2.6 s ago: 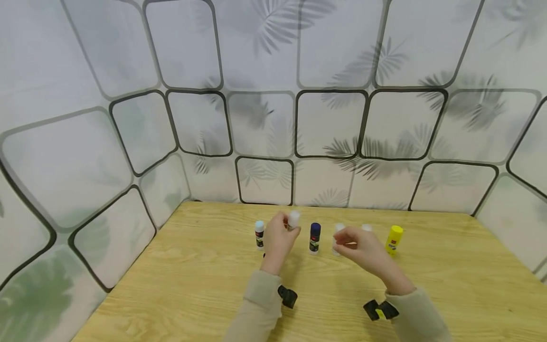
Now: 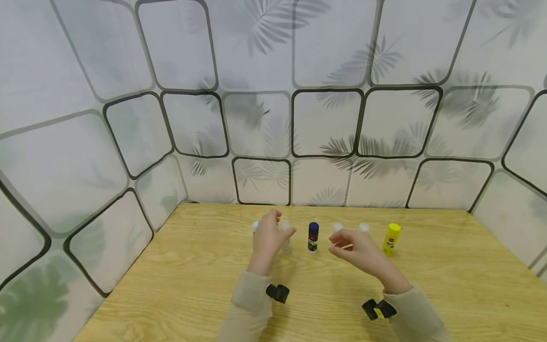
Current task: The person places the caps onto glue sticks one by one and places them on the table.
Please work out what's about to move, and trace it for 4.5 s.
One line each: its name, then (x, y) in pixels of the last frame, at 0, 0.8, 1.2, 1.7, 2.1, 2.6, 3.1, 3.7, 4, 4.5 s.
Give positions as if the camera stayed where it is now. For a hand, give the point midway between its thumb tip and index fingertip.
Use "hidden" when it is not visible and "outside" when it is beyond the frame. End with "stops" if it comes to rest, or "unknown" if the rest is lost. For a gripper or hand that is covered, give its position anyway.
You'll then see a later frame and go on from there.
left hand: (288, 222) (262, 228) (259, 233) (260, 235) (260, 236) (260, 234) (262, 230) (267, 226) stops
right hand: (328, 244) (327, 246) (326, 247) (324, 247) (325, 247) (325, 248) (325, 247) (323, 248) (316, 250) (288, 254)

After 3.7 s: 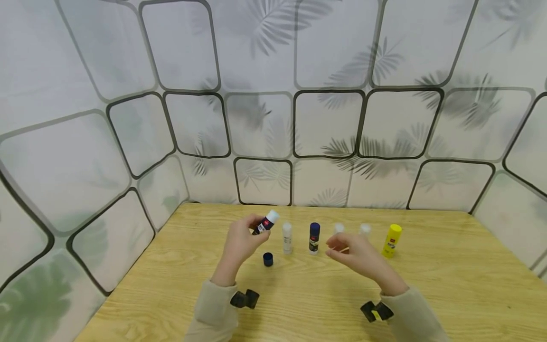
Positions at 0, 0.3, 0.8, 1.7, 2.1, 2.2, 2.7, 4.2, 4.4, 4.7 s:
dark blue glue stick: (265, 224) (264, 225) (262, 224) (261, 225) (261, 226) (261, 226) (260, 226) (271, 231) (278, 234) (288, 241)
dark blue cap: (268, 258) (268, 258) (268, 258) (267, 258) (267, 263) (267, 265) (270, 273) (319, 253) (316, 249) (315, 245)
left hand: (269, 226) (268, 226) (266, 225) (265, 226) (265, 227) (265, 227) (264, 226) (276, 232) (284, 237) (293, 243)
right hand: (325, 248) (317, 250) (290, 254) (265, 257) (264, 264) (264, 266) (269, 273) (316, 255) (314, 251) (313, 247)

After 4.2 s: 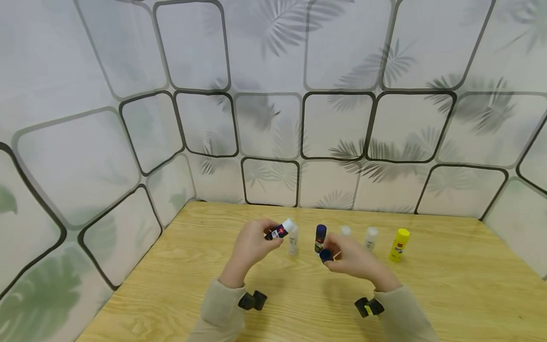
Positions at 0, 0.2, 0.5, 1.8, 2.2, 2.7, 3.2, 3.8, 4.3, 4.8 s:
dark blue glue stick: (279, 231) (287, 235) (297, 241) (303, 249) (304, 249) (307, 247) (307, 247) (286, 231) (274, 231) hidden
dark blue cap: (326, 256) (322, 251) (321, 247) (321, 243) (319, 244) (321, 242) (322, 241) (293, 223) (275, 221) hidden
left hand: (282, 233) (290, 237) (300, 244) (308, 253) (308, 251) (311, 249) (312, 247) (289, 233) (277, 233) unknown
right hand: (323, 257) (321, 253) (320, 248) (322, 244) (321, 242) (324, 239) (324, 240) (329, 235) (327, 239) unknown

